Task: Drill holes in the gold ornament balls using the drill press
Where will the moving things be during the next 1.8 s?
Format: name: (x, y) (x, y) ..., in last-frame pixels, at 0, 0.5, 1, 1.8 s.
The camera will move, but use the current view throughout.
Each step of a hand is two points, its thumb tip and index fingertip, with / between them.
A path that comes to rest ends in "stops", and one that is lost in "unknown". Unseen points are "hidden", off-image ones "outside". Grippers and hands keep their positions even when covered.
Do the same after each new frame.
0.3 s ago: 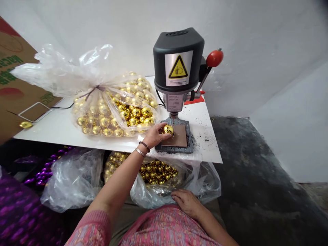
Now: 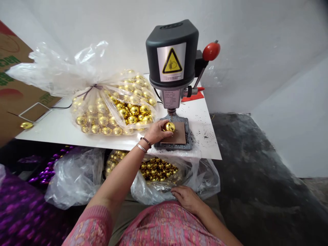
right hand: (173, 191)/(169, 192) (173, 191)/(170, 193) (173, 192)/(171, 194) (227, 89)/(221, 92)

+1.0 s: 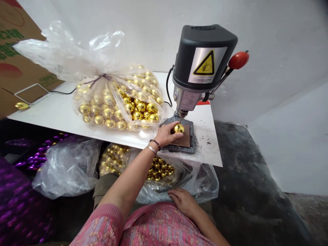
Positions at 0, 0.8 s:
right hand: (170, 193)/(166, 195) (248, 99)/(238, 101)

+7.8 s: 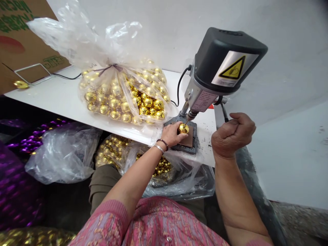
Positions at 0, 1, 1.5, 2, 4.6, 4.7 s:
drill press lever with red knob: (226, 116) hidden hidden (239, 85) hidden hidden
gold ornament ball: (183, 128) (175, 144) hidden hidden hidden hidden
left hand: (186, 134)/(183, 123) (177, 153)/(173, 136) (166, 158)/(162, 141) (165, 116)/(157, 116) (185, 135)/(183, 123) (185, 135)/(183, 123)

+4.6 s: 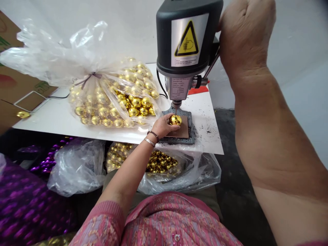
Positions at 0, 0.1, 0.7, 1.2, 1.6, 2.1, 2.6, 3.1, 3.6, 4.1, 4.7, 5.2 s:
drill press lever with red knob: hidden hidden (216, 82) (211, 93) (209, 96) (209, 101) (207, 104) (220, 66) (225, 62) (223, 62) (221, 65) (222, 60)
gold ornament ball: (175, 121) (176, 121) (177, 121) (177, 121) (177, 121) (176, 122) (176, 121) (170, 128) (158, 151) hidden hidden hidden
gold ornament ball: hidden hidden hidden hidden hidden hidden hidden hidden hidden hidden (140, 106) (150, 126)
left hand: (179, 127)/(175, 115) (179, 127)/(176, 115) (179, 128)/(176, 115) (178, 128)/(176, 115) (178, 129)/(176, 116) (179, 129)/(176, 116) (179, 129)/(176, 116) (173, 135)/(171, 120) (160, 161)/(161, 141) (143, 109)/(142, 106) (145, 110)/(140, 103) (148, 126)/(150, 119)

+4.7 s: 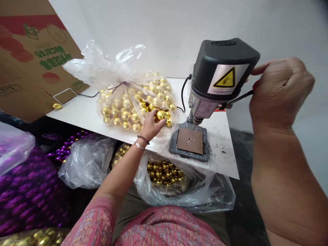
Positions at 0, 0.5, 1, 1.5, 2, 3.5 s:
drill press lever with red knob: (249, 94) (251, 89) (246, 87) (244, 88) (246, 95) (233, 121)
gold ornament ball: (161, 115) (167, 135) (186, 132) (188, 134) (191, 134) (192, 135)
left hand: (165, 120)/(161, 112) (168, 135)/(168, 128) (190, 136)/(186, 130) (193, 140)/(189, 129) (194, 142)/(192, 130) (194, 142)/(192, 129)
right hand: (282, 67)/(249, 71) (277, 62)/(249, 69) (269, 58)/(247, 66) (273, 54)/(246, 66) (276, 70)/(249, 74) (240, 127)/(234, 114)

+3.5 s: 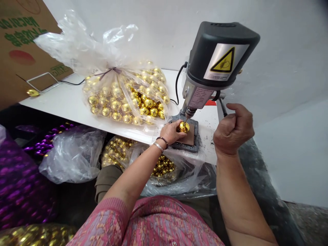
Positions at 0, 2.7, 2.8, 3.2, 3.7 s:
drill press lever with red knob: (224, 111) hidden (245, 88) stops
left hand: (186, 134)/(184, 122) (151, 164)/(151, 156) (149, 149)/(149, 142) (152, 105)/(147, 104) unknown

